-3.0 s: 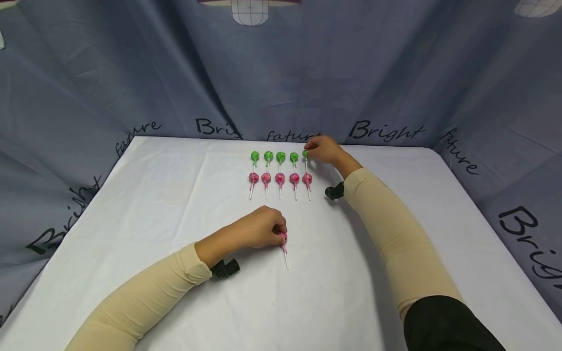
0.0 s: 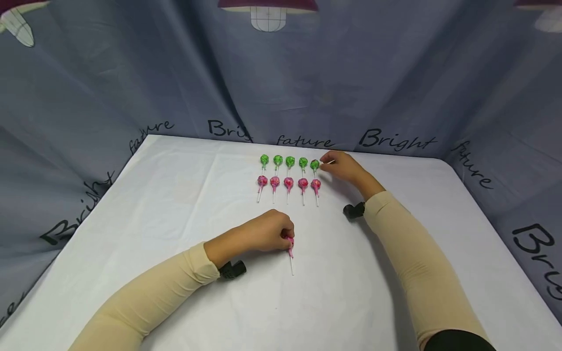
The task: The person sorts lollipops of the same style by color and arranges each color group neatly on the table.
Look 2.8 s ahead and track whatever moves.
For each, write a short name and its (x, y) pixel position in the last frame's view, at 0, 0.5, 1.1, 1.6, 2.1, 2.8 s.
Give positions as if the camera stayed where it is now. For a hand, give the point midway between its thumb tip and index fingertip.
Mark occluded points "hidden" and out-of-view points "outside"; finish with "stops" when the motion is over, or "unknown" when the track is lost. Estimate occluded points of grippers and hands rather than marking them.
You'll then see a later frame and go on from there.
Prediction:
pink lollipop: (291, 249) (291, 248) (291, 247) (303, 223) (324, 194) hidden
left hand: (297, 245) (297, 245) (298, 244) (312, 217) (332, 189) unknown
right hand: (327, 164) (337, 173) (353, 186) (367, 192) (380, 200) unknown

